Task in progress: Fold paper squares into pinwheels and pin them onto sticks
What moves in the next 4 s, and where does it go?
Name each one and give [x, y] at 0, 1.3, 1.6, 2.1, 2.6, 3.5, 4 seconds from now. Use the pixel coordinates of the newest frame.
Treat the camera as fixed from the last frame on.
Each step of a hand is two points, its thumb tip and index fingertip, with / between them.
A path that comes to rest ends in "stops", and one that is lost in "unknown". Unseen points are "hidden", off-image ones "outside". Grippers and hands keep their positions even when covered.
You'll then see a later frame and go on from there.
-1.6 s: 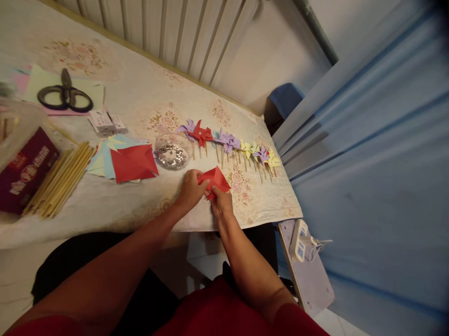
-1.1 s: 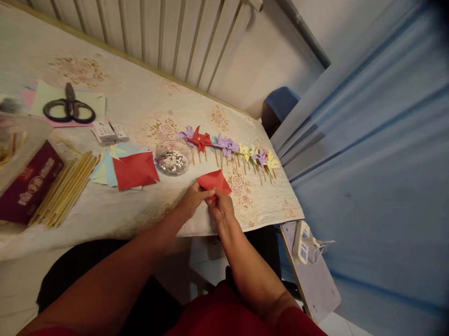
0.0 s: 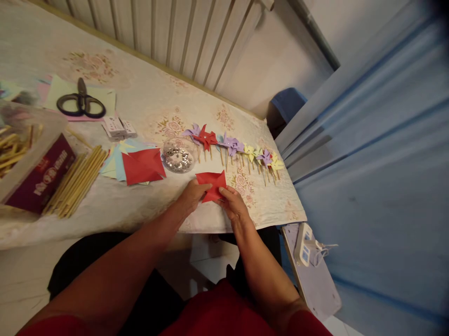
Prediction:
right hand: [217, 188]/[217, 186] [223, 191]/[226, 185] [225, 194]/[229, 191] [223, 198]/[218, 194] [219, 198]/[216, 197] [218, 195]/[219, 201] [218, 194]/[220, 197]

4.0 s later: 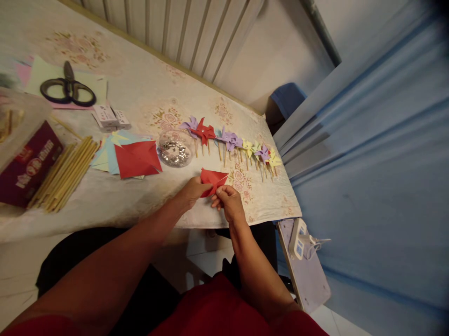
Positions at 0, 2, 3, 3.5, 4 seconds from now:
red paper square for a pinwheel: [213, 182] [215, 192] [217, 184] [213, 183] [213, 183]
left hand: [216, 187]/[214, 190] [213, 196]/[214, 194] [217, 181]/[214, 181] [216, 186]/[215, 184] [215, 185]/[213, 183]
right hand: [216, 189]/[218, 193] [219, 189]/[220, 187] [218, 185]/[217, 183] stops

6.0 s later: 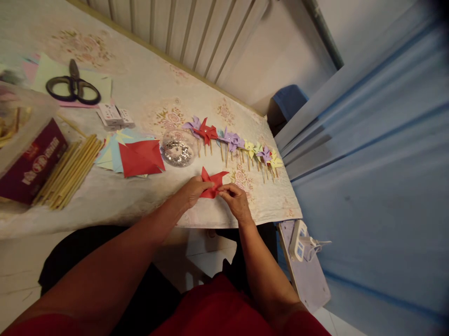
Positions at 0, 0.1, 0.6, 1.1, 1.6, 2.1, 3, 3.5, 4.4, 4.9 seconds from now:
red paper square for a pinwheel: [213, 183] [213, 183] [213, 183] [212, 183] [212, 183] [216, 186] [217, 194] [218, 184] [214, 185] [214, 184]
right hand: [219, 192]/[218, 192] [218, 190]/[219, 192] [218, 186]/[220, 191] [218, 185]/[222, 191] [216, 185]/[220, 191] [225, 180]/[229, 171] [219, 194]/[222, 197] [219, 183]/[223, 188] [218, 184]/[219, 185] [220, 191]/[220, 185]

